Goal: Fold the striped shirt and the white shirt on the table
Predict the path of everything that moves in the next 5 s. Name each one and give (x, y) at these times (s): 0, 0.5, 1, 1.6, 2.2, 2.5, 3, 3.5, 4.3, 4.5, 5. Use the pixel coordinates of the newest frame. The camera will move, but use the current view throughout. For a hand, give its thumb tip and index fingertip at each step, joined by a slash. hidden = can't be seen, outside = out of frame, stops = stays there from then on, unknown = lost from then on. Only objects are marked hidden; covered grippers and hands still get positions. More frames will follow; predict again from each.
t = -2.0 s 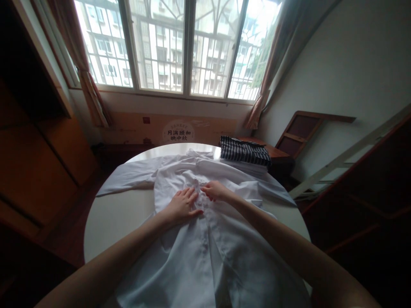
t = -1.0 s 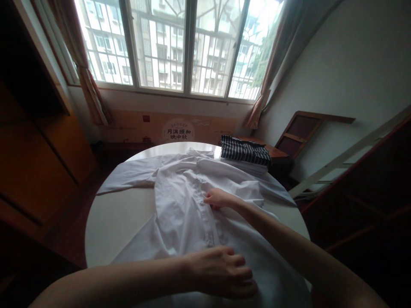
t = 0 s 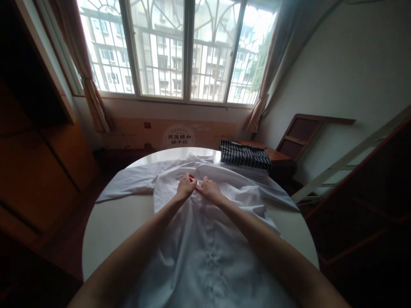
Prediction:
left hand: (196, 181)/(195, 182) (198, 188)/(197, 185) (198, 188)/(199, 189) (199, 188)/(201, 188) (199, 187)/(198, 186) stops

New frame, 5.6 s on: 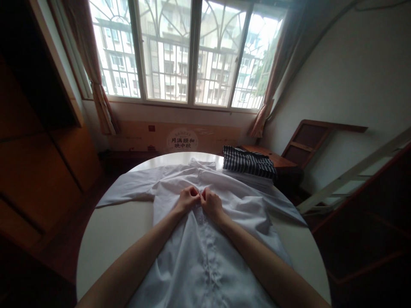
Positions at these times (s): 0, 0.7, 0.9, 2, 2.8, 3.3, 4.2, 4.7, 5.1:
white button-up shirt: (204, 218) (204, 219) (203, 219) (204, 221) (204, 225) stops
left hand: (199, 196)/(198, 197) (199, 196)/(198, 197) (199, 196)/(197, 198) (198, 194)/(198, 191) (198, 199)/(201, 198) (200, 219)/(201, 219) stops

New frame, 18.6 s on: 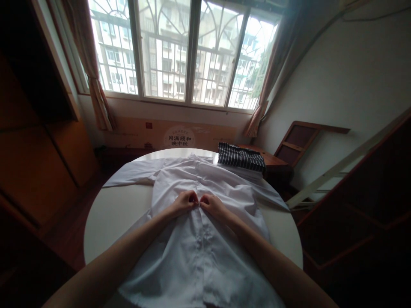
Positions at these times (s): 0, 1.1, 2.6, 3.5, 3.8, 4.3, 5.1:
white button-up shirt: (199, 210) (200, 208) (201, 211) (203, 212) (202, 213) (201, 212) (201, 200)
left hand: (195, 204)/(197, 203) (199, 201)/(198, 204) (198, 204)/(198, 207) (202, 230)/(201, 224) (198, 248)/(200, 242) (198, 241)/(197, 239) (200, 221)/(197, 220)
right hand: (200, 203)/(200, 206) (202, 203)/(203, 205) (204, 204)/(206, 206) (202, 201)/(204, 205) (201, 202)/(201, 203) (199, 248)/(207, 244) (199, 221)/(203, 221)

